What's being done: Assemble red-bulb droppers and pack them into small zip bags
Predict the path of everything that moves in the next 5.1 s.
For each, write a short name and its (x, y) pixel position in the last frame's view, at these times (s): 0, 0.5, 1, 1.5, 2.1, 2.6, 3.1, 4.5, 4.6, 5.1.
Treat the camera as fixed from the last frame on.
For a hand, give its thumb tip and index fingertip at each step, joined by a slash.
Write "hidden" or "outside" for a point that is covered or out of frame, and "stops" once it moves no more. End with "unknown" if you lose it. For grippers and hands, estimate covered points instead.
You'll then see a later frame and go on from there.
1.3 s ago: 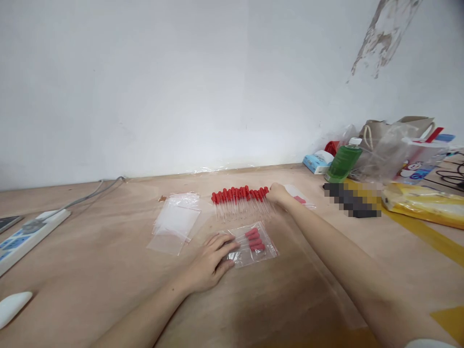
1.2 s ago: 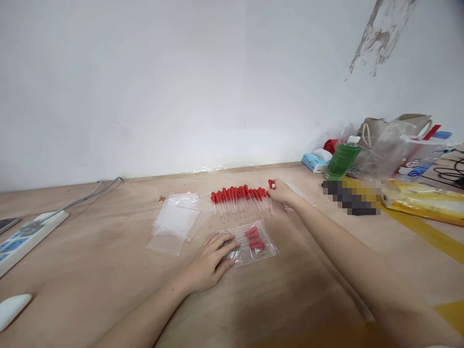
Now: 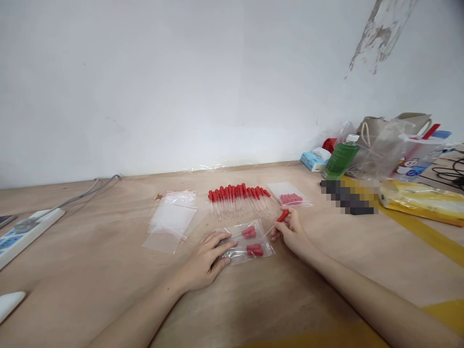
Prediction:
small clear zip bag: (247, 242) (247, 242) (245, 243) (246, 246) (277, 203) (283, 194) (281, 198) stops
small clear zip bag: (167, 231) (167, 231) (167, 231) (167, 231) (167, 231) (166, 228) (167, 227) (230, 242) stops
red-bulb dropper: (277, 222) (264, 236) (254, 239) (248, 242) hidden hidden hidden hidden hidden hidden
red-bulb dropper: hidden hidden hidden hidden hidden (269, 199) (269, 199) (270, 219) stops
left hand: (227, 259)/(239, 244) (227, 258)/(239, 243) (228, 259)/(239, 241) (229, 260)/(238, 240) (199, 228)/(197, 217) (188, 225)/(181, 217) (181, 226)/(182, 220) (220, 259)/(229, 243) stops
right hand: (273, 221)/(281, 210) (269, 236)/(268, 234) (266, 239)/(263, 238) (259, 228)/(261, 226) (296, 195)/(301, 199) (286, 195)/(292, 198) (276, 197)/(278, 201) (268, 215)/(277, 205) stops

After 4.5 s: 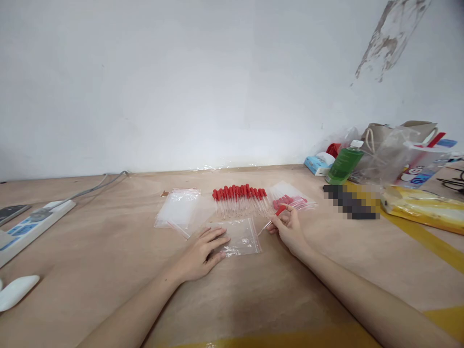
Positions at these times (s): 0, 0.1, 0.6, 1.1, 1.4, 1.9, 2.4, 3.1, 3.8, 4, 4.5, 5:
small clear zip bag: (235, 237) (235, 237) (235, 237) (236, 238) (236, 237) (237, 238) (240, 241) stops
red-bulb dropper: (273, 218) (272, 219) (273, 219) (271, 219) (257, 233) (248, 240) (241, 243) (243, 242) (243, 242) (243, 242) (243, 242) hidden
red-bulb dropper: hidden hidden hidden hidden hidden hidden (267, 199) (267, 200) (277, 213) (277, 216) (253, 237) (244, 239)
left hand: (223, 255)/(232, 240) (223, 255)/(232, 240) (224, 254)/(232, 239) (223, 250)/(232, 238) (225, 253)/(232, 235) (228, 254)/(236, 235) (231, 255)/(239, 236) (224, 250)/(233, 241) (224, 249)/(224, 251) (225, 249)/(228, 249) (226, 251)/(232, 235) (227, 251)/(233, 237)
right hand: (271, 215)/(280, 206) (271, 215)/(281, 206) (272, 215)/(281, 205) (271, 215)/(277, 212) (262, 236)/(266, 232) (253, 242)/(254, 238) (250, 245)/(249, 243) (268, 200)/(267, 197) (277, 211)/(287, 199) (274, 213)/(285, 204) (260, 238)/(260, 235) (255, 237)/(254, 240)

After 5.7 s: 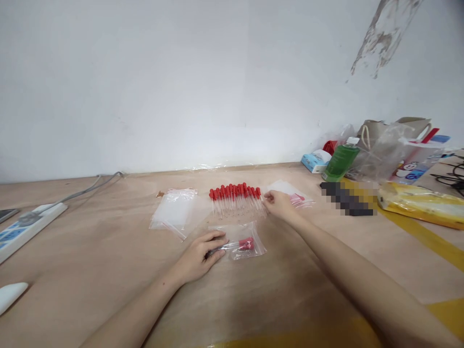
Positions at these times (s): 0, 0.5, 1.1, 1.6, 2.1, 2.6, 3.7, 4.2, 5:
red-bulb dropper: (260, 198) (259, 208) (256, 225) (240, 236) (236, 232) (236, 232) (236, 232) (236, 232) hidden
red-bulb dropper: hidden hidden (268, 197) (268, 197) (269, 197) (272, 187) (273, 216) (273, 218) (243, 234)

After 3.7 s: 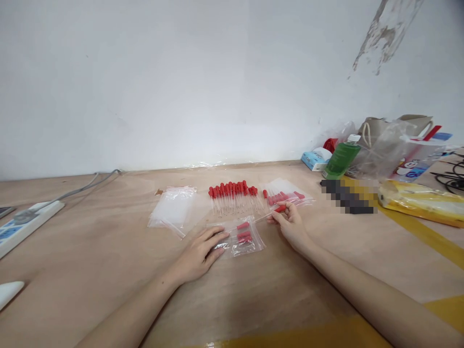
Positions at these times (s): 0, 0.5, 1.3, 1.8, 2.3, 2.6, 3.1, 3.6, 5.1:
red-bulb dropper: (273, 214) (273, 216) (243, 232) (235, 232) hidden hidden hidden hidden hidden
red-bulb dropper: (266, 200) (266, 200) (266, 200) (266, 200) (266, 200) (264, 198) (275, 209) (267, 224) (244, 240)
right hand: (272, 211)/(280, 205) (273, 213)/(281, 207) (250, 234)/(246, 226) (259, 232)/(250, 233) (267, 198)/(267, 195) (260, 193)/(264, 193) (278, 198)/(283, 189) (272, 218)/(275, 214) (254, 231)/(256, 235)

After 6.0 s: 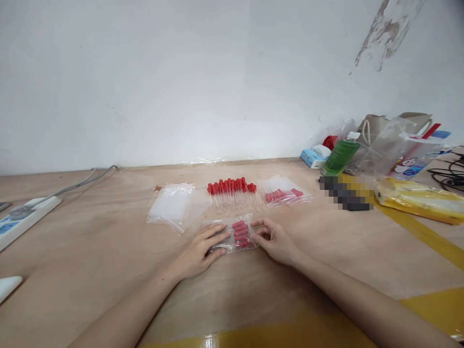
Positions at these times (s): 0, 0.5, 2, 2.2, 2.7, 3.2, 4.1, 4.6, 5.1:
small clear zip bag: (233, 234) (245, 236) (275, 190) stops
small clear zip bag: (170, 213) (170, 213) (224, 253) (220, 254) (250, 266) (231, 241) (226, 234) (236, 234) (239, 234)
red-bulb dropper: hidden hidden (255, 190) (262, 186) (275, 212) (272, 214) (247, 230) (246, 231) (243, 240)
left hand: (223, 250)/(233, 233) (222, 245)/(229, 226) (206, 230)/(217, 225) (215, 236)/(215, 224) (227, 264)/(242, 252) (229, 254)/(235, 236) (230, 248)/(233, 225) (222, 245)/(227, 229) (220, 245)/(230, 238)
right hand: (251, 236)/(251, 227) (255, 227)/(258, 232) (258, 192)/(260, 187) (261, 189)/(266, 175) (274, 208)/(284, 198) (270, 209)/(283, 201) (255, 231)/(257, 227) (253, 229)/(251, 229) (265, 212)/(262, 214)

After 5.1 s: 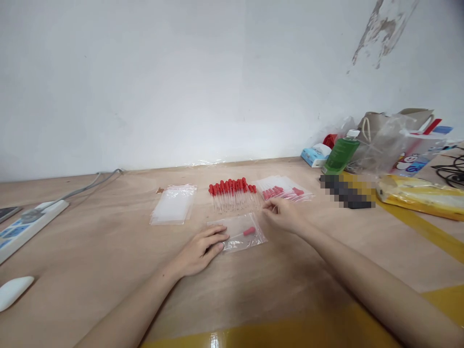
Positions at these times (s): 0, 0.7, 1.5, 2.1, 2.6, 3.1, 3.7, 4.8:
red-bulb dropper: (257, 194) (256, 189) (270, 212) (244, 236) stops
red-bulb dropper: hidden hidden (252, 195) (252, 195) (252, 195) (264, 201) (282, 210) (250, 228)
left hand: (221, 245)/(231, 238) (221, 248)/(233, 235) (223, 248)/(231, 225) (225, 248)/(232, 225) (225, 250)/(235, 236) (225, 251)/(236, 237) (225, 251)/(236, 237) (224, 251)/(232, 228)
right hand: (265, 211)/(263, 213) (250, 187)/(253, 182) (272, 209)/(276, 203) (259, 233)/(250, 235) (262, 199)/(259, 200) unknown

